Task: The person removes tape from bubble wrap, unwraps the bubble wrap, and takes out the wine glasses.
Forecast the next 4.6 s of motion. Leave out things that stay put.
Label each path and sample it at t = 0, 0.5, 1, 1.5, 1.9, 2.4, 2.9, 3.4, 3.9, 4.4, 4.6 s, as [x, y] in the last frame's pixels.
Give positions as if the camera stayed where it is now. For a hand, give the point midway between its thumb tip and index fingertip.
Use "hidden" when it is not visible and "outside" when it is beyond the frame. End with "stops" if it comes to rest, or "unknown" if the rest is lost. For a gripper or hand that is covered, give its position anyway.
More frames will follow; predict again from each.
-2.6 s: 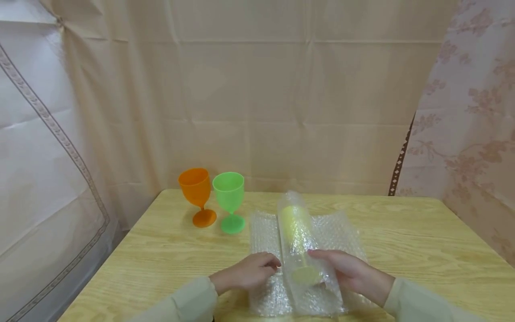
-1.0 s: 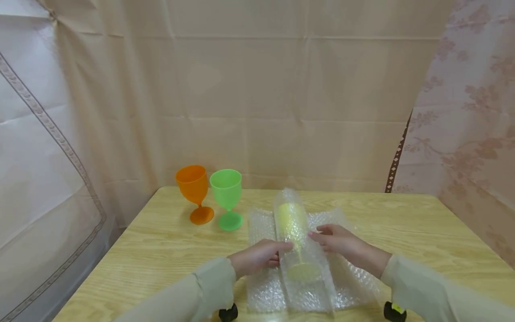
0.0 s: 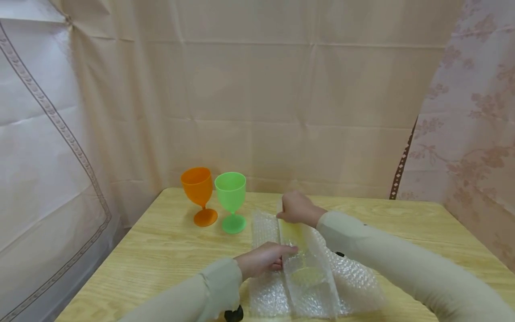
clear bubble wrap sheet: [306, 259] [306, 258] [306, 258] [305, 256] [304, 255] [305, 255] [316, 254] [321, 256] stops
right hand: [283, 217] [286, 215] [287, 213] [291, 212] [291, 209] [304, 210] [333, 212] [359, 220] [363, 222] [356, 216] [343, 215]

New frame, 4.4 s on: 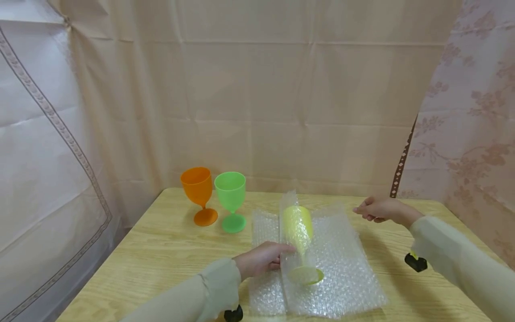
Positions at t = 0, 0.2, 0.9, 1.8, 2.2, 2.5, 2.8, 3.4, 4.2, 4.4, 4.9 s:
yellow plastic wine glass: [299, 237] [299, 237] [299, 237] [311, 238] [320, 240] stops
clear bubble wrap sheet: [323, 256] [323, 256] [321, 257] [315, 259] [313, 259] [312, 260] [308, 260] [303, 259] [307, 262] stops
left hand: [295, 252] [295, 252] [295, 252] [282, 233] [291, 219] [315, 249] [296, 272] [268, 283] [271, 283] [281, 266] [303, 216]
right hand: [357, 215] [343, 214] [330, 258] [335, 285] stops

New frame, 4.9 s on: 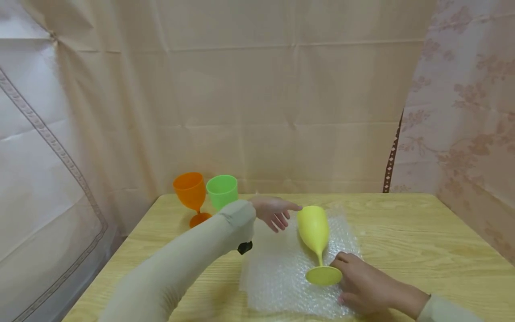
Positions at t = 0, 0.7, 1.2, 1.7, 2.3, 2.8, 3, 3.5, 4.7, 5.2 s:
yellow plastic wine glass: [315, 239] [315, 239] [317, 240] [316, 240] [316, 240] [319, 242] [319, 244] [318, 255] [245, 221] [196, 215]
left hand: [296, 215] [308, 212] [319, 212] [322, 214] [322, 211] [324, 214] [322, 215] [320, 221] [246, 206] [197, 201]

